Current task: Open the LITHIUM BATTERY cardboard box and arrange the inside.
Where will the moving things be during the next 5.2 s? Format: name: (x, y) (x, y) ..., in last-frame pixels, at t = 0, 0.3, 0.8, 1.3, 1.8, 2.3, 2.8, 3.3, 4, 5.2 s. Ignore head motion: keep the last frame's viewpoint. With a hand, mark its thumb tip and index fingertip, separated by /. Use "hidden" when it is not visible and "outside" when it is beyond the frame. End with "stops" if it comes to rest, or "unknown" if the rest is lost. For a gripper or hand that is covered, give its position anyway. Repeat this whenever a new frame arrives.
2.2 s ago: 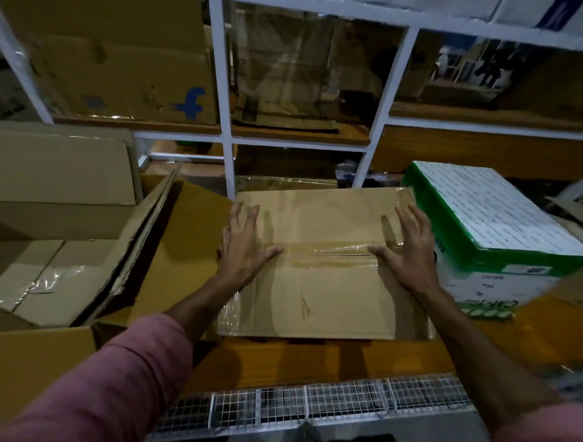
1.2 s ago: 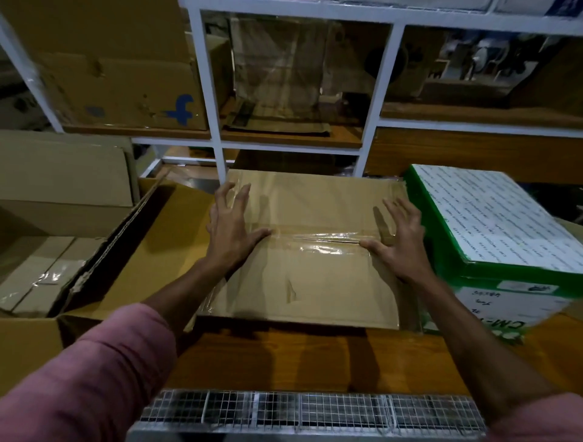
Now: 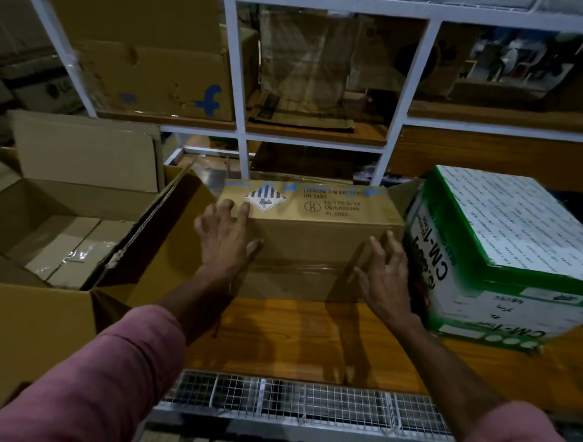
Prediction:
brown lithium battery cardboard box: (310, 239) (306, 238) (307, 237) (309, 260) (290, 290) (288, 281) (291, 281) (307, 276) (309, 270) (301, 287)
left hand: (262, 241)/(245, 204) (275, 204)/(259, 198) (269, 211)/(264, 194) (262, 258)/(261, 226) (255, 319)/(254, 278) (285, 304)/(277, 279) (284, 307)/(276, 287) (303, 298)/(293, 278) (307, 268)/(291, 245) (283, 329)/(278, 323)
right hand: (359, 273)/(374, 241) (349, 223)/(356, 222) (335, 210)/(333, 194) (332, 252)/(346, 224) (315, 318)/(327, 290) (325, 318)/(332, 300) (375, 310)/(376, 292) (388, 307)/(390, 285) (343, 245)/(348, 256) (319, 336)/(314, 326)

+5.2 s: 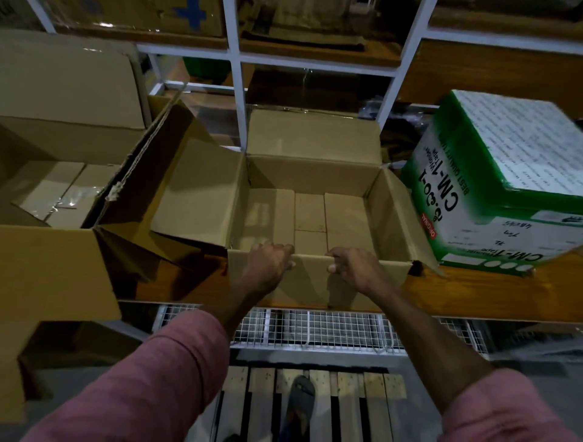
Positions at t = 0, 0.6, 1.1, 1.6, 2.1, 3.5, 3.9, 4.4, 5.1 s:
brown lithium battery cardboard box: (312, 221) (301, 235) (306, 228) (315, 226) (312, 224) (303, 239) (309, 235) (332, 193) outside
left hand: (295, 261)/(289, 257) (288, 274)/(286, 264) (295, 207)/(286, 188) (302, 192)/(296, 161) (296, 198)/(290, 162) (274, 305)/(247, 251) (264, 306)/(250, 265) (276, 264)/(247, 235) (196, 134)/(110, 48)
right hand: (331, 266)/(325, 258) (324, 283)/(323, 271) (311, 218)/(316, 209) (318, 187)/(319, 164) (322, 199)/(321, 166) (347, 304)/(380, 272) (354, 307)/(376, 279) (397, 273)/(425, 250) (430, 160)/(488, 102)

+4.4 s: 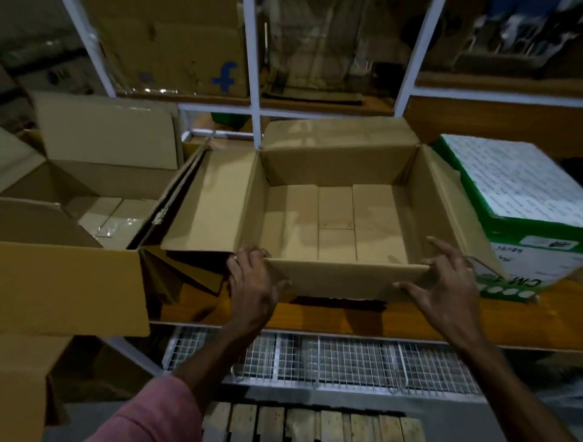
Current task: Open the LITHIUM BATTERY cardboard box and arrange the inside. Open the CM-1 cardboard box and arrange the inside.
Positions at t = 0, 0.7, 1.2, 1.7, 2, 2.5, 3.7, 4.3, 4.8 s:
brown lithium battery cardboard box: (337, 219) (316, 109) (154, 75) (121, 129) (132, 148) (143, 181) (146, 197) (125, 185) (125, 185)
left hand: (290, 283)/(265, 256) (237, 173)/(186, 119) outside outside outside outside outside (94, 173)/(93, 130) (291, 199)/(294, 155)
right hand: (398, 290)/(421, 269) (409, 189)/(446, 148) (131, 114)/(175, 65) (3, 141)/(53, 116) (15, 155)/(62, 134) (56, 172)/(88, 169) (58, 184)/(84, 185) (85, 154)/(127, 130) (294, 177)/(318, 162)

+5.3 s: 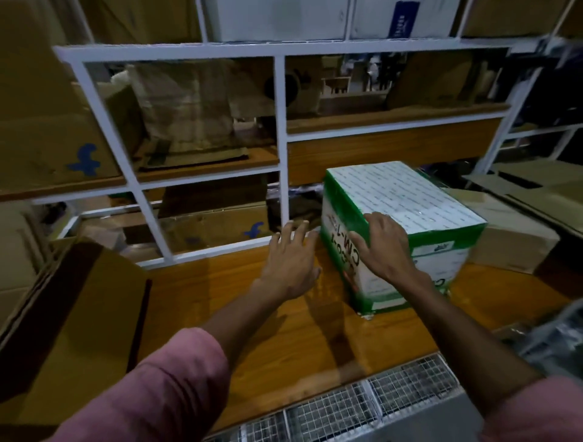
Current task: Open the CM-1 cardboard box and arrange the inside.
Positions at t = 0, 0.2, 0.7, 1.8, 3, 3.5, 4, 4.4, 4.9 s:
green and white CM-1 tape box: (396, 235) (397, 236) (362, 228) (328, 259) (256, 268) (244, 266) (254, 269) (262, 270) (260, 275)
left hand: (322, 265)/(316, 226) (327, 268)/(321, 230) (317, 292)/(310, 239) (289, 283)/(276, 240) (231, 282)/(225, 281) (227, 300)/(202, 270) (227, 329)/(213, 300) (228, 327)/(216, 311) (227, 264)/(215, 256)
right hand: (352, 230)/(367, 218) (364, 244)/(381, 222) (309, 270)/(311, 263) (281, 280)/(281, 249) (262, 265)/(267, 252) (262, 305)/(265, 277) (281, 322)/(272, 303) (282, 326)/(279, 311) (238, 280)/(252, 277)

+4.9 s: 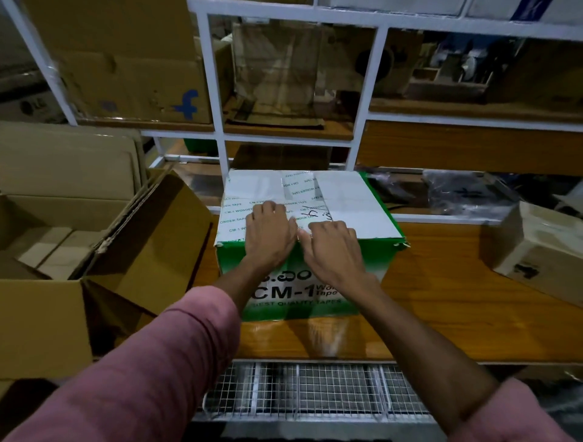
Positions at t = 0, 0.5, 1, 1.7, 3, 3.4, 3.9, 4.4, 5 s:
green and white CM-1 tape box: (305, 244) (308, 242) (305, 242) (304, 243) (320, 238) (308, 240) (317, 249) (314, 245) (310, 251)
left hand: (292, 216)/(281, 208) (296, 225)/(286, 218) (297, 225)/(287, 218) (297, 226)/(288, 219) (322, 218)/(320, 223) (336, 239)/(325, 240) (249, 230)/(247, 222) (243, 213)/(232, 188) (246, 212)/(239, 198)
right hand: (302, 229)/(312, 233) (340, 231)/(340, 221) (391, 193)/(387, 171) (389, 221)/(396, 240) (346, 199)/(346, 205) (336, 254)/(335, 247) (332, 238)/(342, 264) (288, 197)/(297, 162) (295, 189)/(293, 179)

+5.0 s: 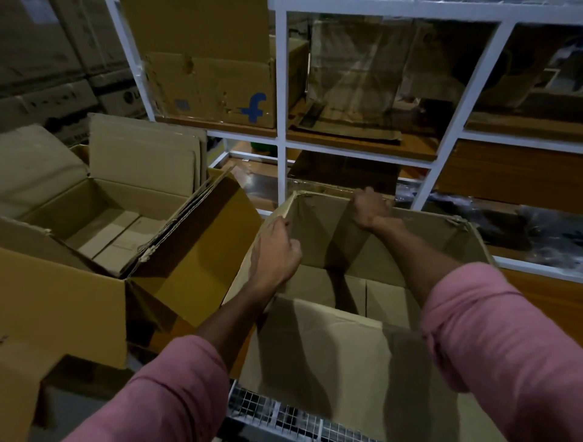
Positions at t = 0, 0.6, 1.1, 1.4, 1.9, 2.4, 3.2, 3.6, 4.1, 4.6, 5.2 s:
green and white CM-1 tape box: (360, 292) (368, 307) (367, 296) (372, 299) (374, 287) (342, 154) outside outside outside outside outside
left hand: (293, 237)/(289, 219) (296, 226)/(301, 226) (317, 310)/(314, 280) (313, 331)/(301, 272) (321, 323)/(312, 246) (259, 204)/(233, 101) outside outside outside outside outside
right hand: (354, 213)/(353, 201) (394, 287)/(404, 307) (401, 331)/(414, 315) (434, 365)/(480, 328) (441, 326)/(497, 292) (446, 194)/(554, 125) outside (10, 158)/(25, 120) outside/(29, 149) (17, 194)/(66, 168) (9, 206)/(44, 216)

